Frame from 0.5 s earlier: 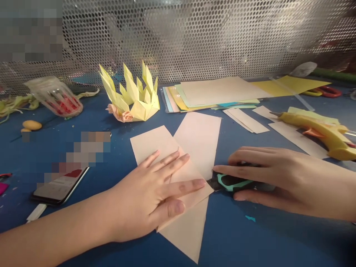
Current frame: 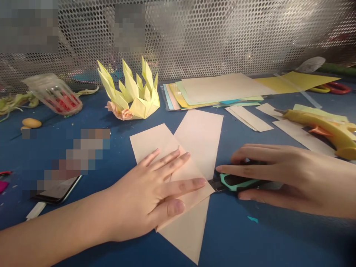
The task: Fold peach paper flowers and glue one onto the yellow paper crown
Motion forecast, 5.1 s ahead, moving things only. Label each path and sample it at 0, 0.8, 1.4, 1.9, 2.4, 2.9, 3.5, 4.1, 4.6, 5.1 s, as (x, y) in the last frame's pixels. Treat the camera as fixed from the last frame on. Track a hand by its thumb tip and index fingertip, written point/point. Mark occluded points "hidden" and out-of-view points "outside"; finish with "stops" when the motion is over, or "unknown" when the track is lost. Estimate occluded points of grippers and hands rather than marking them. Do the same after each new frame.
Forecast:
teal and black utility knife: (248, 179) (245, 181) (242, 183) (243, 181) (240, 168) (236, 173) (235, 182) (239, 176) (236, 179) (238, 181)
small folded peach paper: (187, 188) (187, 188) (187, 189) (188, 187) (197, 172) (191, 168) (195, 176) (194, 175) (193, 180) (195, 180)
short peach paper sheet: (156, 147) (156, 147) (156, 147) (156, 147) (160, 147) (160, 146) (167, 146) (163, 143) (162, 143) (156, 142)
left hand: (190, 204)/(205, 182) (191, 203)/(205, 181) (190, 203)/(205, 180) (178, 197)/(194, 153) (174, 185)/(198, 197) (176, 182)/(201, 165) (180, 187)/(197, 178) (183, 183)/(192, 168) (183, 181)/(200, 171) (187, 188)/(200, 165)
right hand: (241, 187)/(213, 173) (241, 190)/(214, 176) (238, 191)/(209, 176) (239, 189)/(214, 175) (233, 176)/(213, 164) (231, 181)/(207, 165) (233, 189)/(211, 177) (237, 179)/(214, 169) (233, 183)/(209, 174) (235, 185)/(213, 177)

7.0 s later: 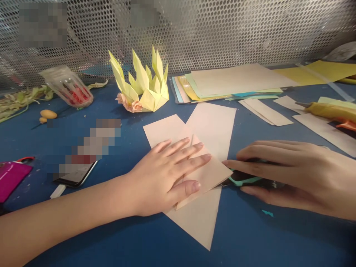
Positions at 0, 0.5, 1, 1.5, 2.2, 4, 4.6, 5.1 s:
teal and black utility knife: (253, 178) (241, 182) (240, 183) (239, 182) (234, 185) (224, 192) stops
right hand: (247, 180)/(224, 171) (243, 183)/(227, 173) (245, 188)/(229, 174) (248, 188)/(230, 175) (240, 190)/(231, 182) (227, 195)/(222, 189) unknown

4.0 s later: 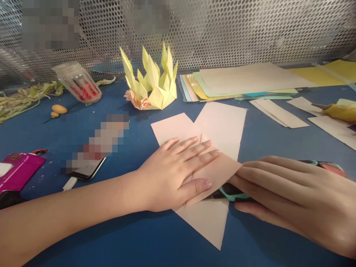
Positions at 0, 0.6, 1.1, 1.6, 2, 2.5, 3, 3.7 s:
teal and black utility knife: (237, 193) (239, 193) (241, 192) (232, 198) (232, 197) (235, 202) (238, 207) (274, 111)
left hand: (218, 183)/(219, 153) (218, 183)/(218, 153) (218, 183)/(217, 152) (218, 180)/(217, 148) (218, 181)/(217, 149) (216, 180)/(216, 151) (216, 184)/(216, 152) (228, 224)/(214, 148)

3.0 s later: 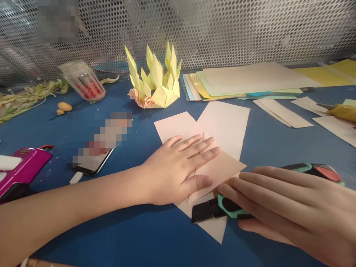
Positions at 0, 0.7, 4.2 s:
teal and black utility knife: (239, 206) (278, 111) (318, 129)
left hand: (218, 181)/(218, 150) (230, 219)/(217, 146) unknown
right hand: (238, 210)/(220, 192) (289, 108)/(282, 104) unknown

